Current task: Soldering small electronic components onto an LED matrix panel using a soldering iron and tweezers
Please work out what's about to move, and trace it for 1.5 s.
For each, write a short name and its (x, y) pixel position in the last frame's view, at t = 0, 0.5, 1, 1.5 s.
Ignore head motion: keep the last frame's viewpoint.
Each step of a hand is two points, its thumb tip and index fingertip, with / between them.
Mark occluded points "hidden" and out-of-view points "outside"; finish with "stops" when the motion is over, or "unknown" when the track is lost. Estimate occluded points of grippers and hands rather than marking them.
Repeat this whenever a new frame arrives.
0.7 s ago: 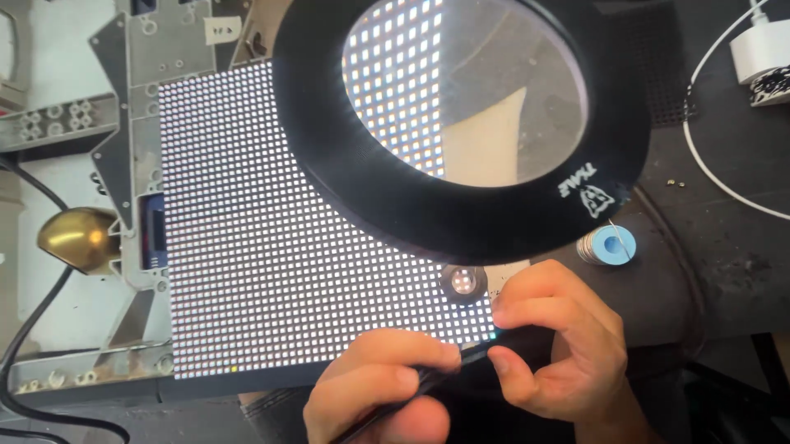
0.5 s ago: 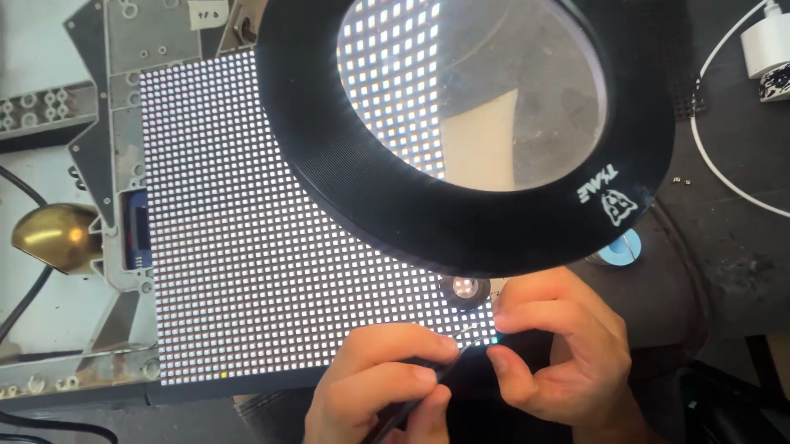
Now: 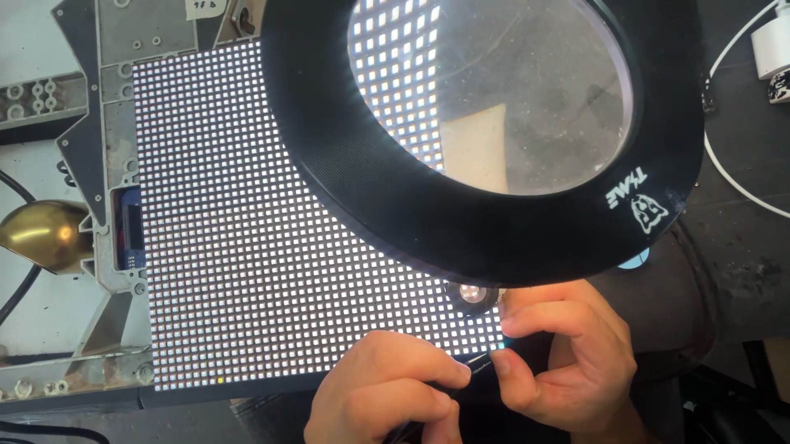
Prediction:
black tweezers: (454, 384) (454, 376) (460, 383) outside
left hand: (448, 380)/(439, 401) (453, 393)/(444, 412) (457, 416)/(444, 422) outside
right hand: (493, 344)/(507, 323) (490, 342)/(507, 324) (484, 352)/(500, 323) (547, 364)/(554, 343)

